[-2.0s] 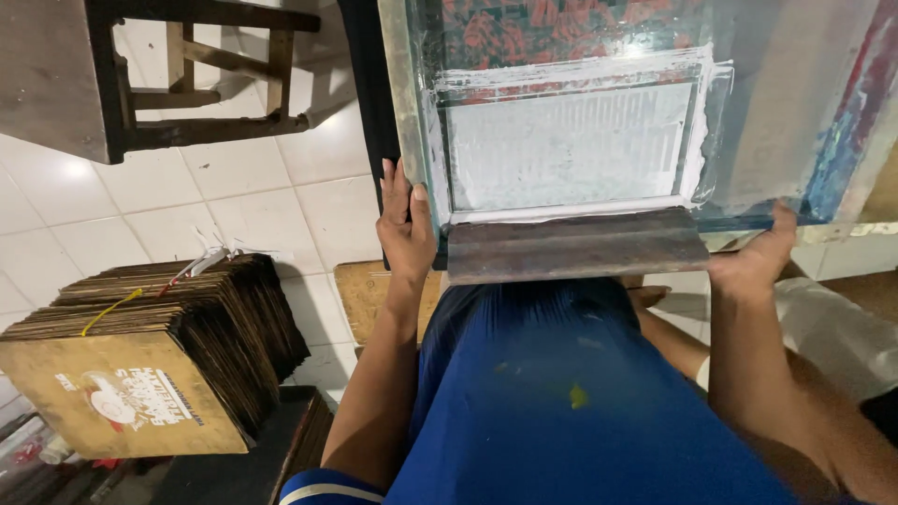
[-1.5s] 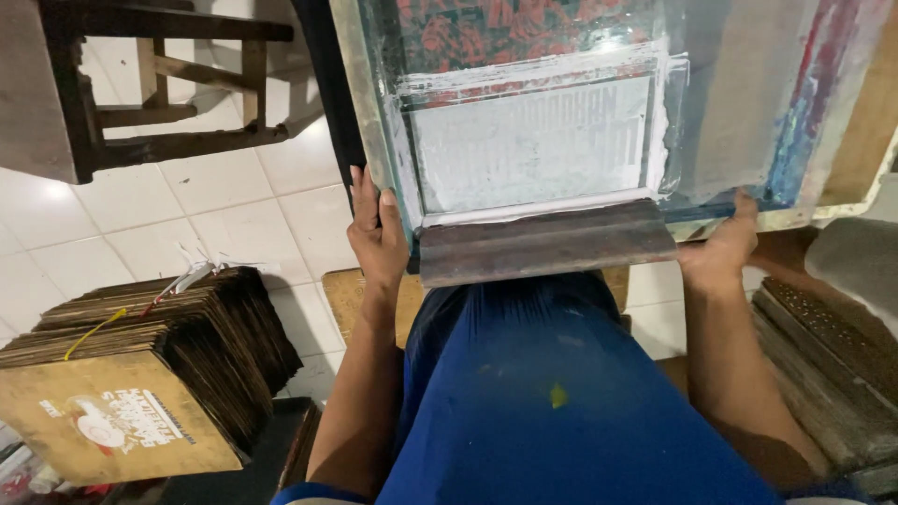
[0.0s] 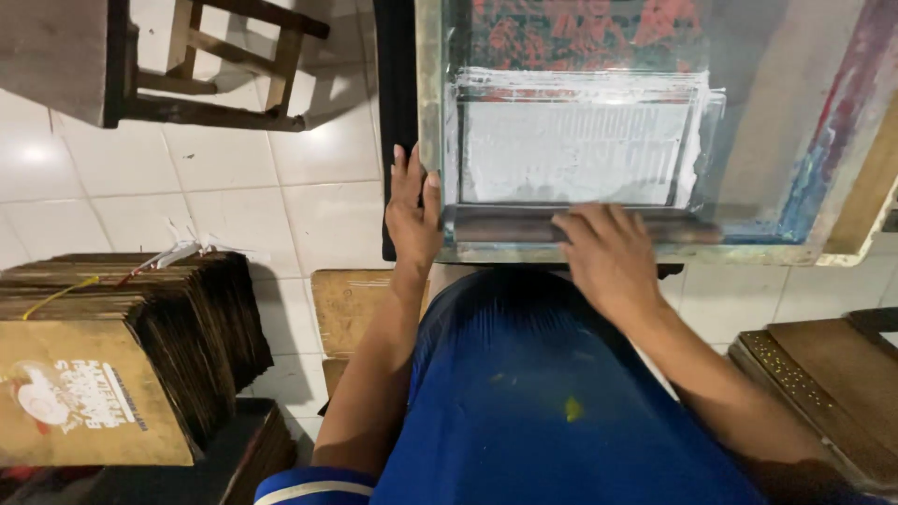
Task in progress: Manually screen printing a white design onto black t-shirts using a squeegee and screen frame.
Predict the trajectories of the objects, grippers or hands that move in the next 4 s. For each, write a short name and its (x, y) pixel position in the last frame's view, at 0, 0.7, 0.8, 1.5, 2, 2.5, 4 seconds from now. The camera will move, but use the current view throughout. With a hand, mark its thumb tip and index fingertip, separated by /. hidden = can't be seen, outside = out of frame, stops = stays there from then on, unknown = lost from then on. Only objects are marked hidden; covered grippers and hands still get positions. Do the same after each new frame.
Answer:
screen printing frame: (645, 91) (636, 86) (637, 83) (638, 76) (632, 79) (626, 83) (654, 94)
wooden squeegee: (582, 229) (585, 222) (586, 215) (589, 157) (575, 223) (591, 148) (576, 247)
right hand: (563, 246)/(558, 222) (569, 233)/(571, 213) (570, 224)/(569, 204) (577, 172)/(567, 153) (558, 221)/(550, 212) (580, 158)/(567, 141) (555, 274)/(566, 234)

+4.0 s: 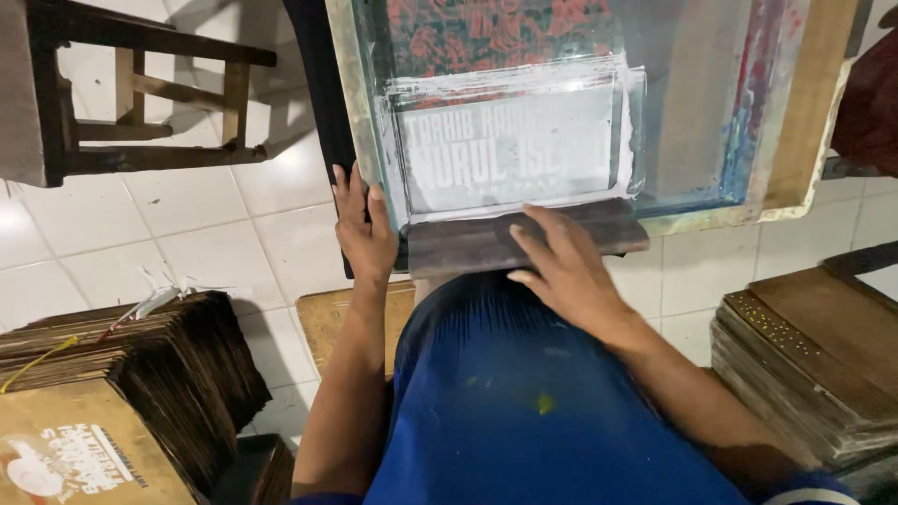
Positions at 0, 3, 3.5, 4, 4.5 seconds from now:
screen printing frame: (575, 81) (613, 96) (565, 72) stops
wooden squeegee: (526, 238) (547, 259) (519, 235) stops
left hand: (373, 191)/(354, 163) (393, 197)/(374, 162) (368, 189)/(348, 157) (365, 185)/(349, 158) (361, 179)/(343, 151)
right hand: (510, 267)/(513, 227) (796, 162)/(804, 148) (737, 123)/(741, 127) (740, 126)/(751, 154) (724, 157)/(737, 130)

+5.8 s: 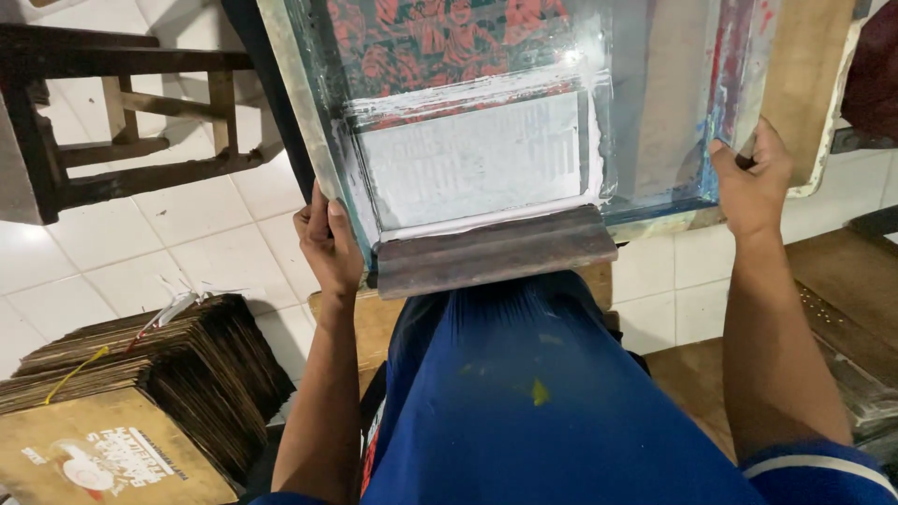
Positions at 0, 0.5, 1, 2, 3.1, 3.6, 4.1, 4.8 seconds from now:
screen printing frame: (526, 87) (527, 93) (530, 88) (532, 92) (522, 96) (504, 99) stops
wooden squeegee: (495, 252) (495, 252) (495, 252) (495, 252) (495, 239) (501, 229) (477, 89) (483, 202)
right hand: (718, 143)/(722, 124) (718, 145)/(725, 123) (716, 144)/(723, 139) (716, 150)/(723, 126) (488, 264)/(473, 243) (476, 244)/(480, 231) (454, 107)/(450, 71) (465, 205)/(452, 198)

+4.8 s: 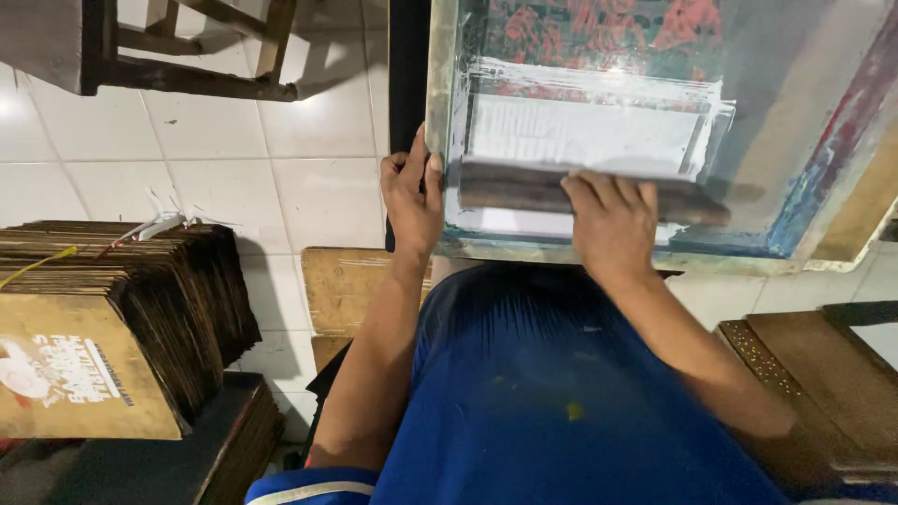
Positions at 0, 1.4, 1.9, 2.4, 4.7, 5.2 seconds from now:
screen printing frame: (657, 95) (655, 95) (664, 100) (662, 98) outside (717, 108)
wooden squeegee: (592, 195) (608, 137) (579, 247) (577, 253) (829, 445) (594, 265)
left hand: (431, 161)/(419, 128) (429, 159)/(417, 126) (433, 162)/(423, 130) (435, 164)/(423, 130) (747, 265)/(749, 193) (463, 171)/(453, 132)
right hand: (575, 194)/(564, 183) (592, 149)/(582, 128) (563, 254)/(552, 239) (832, 174)/(814, 216) unknown

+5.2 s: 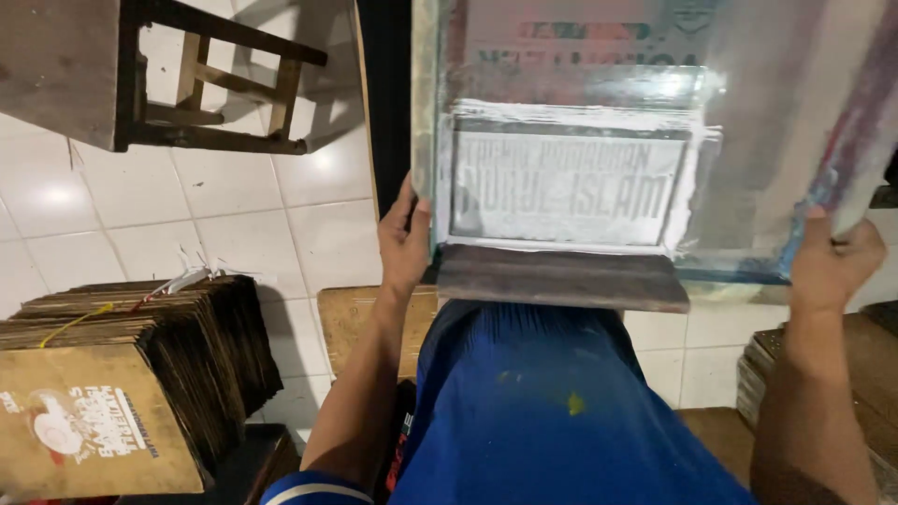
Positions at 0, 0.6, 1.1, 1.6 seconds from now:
screen printing frame: (648, 126) (598, 116) (597, 120) (596, 123)
wooden squeegee: (561, 278) (542, 261) stops
left hand: (424, 202)/(415, 170) (409, 203)/(393, 177) (408, 204)/(395, 179) (401, 190)/(392, 167)
right hand: (821, 207)/(826, 225) (762, 179)/(774, 208) (762, 184)/(777, 213) (759, 185)/(786, 219)

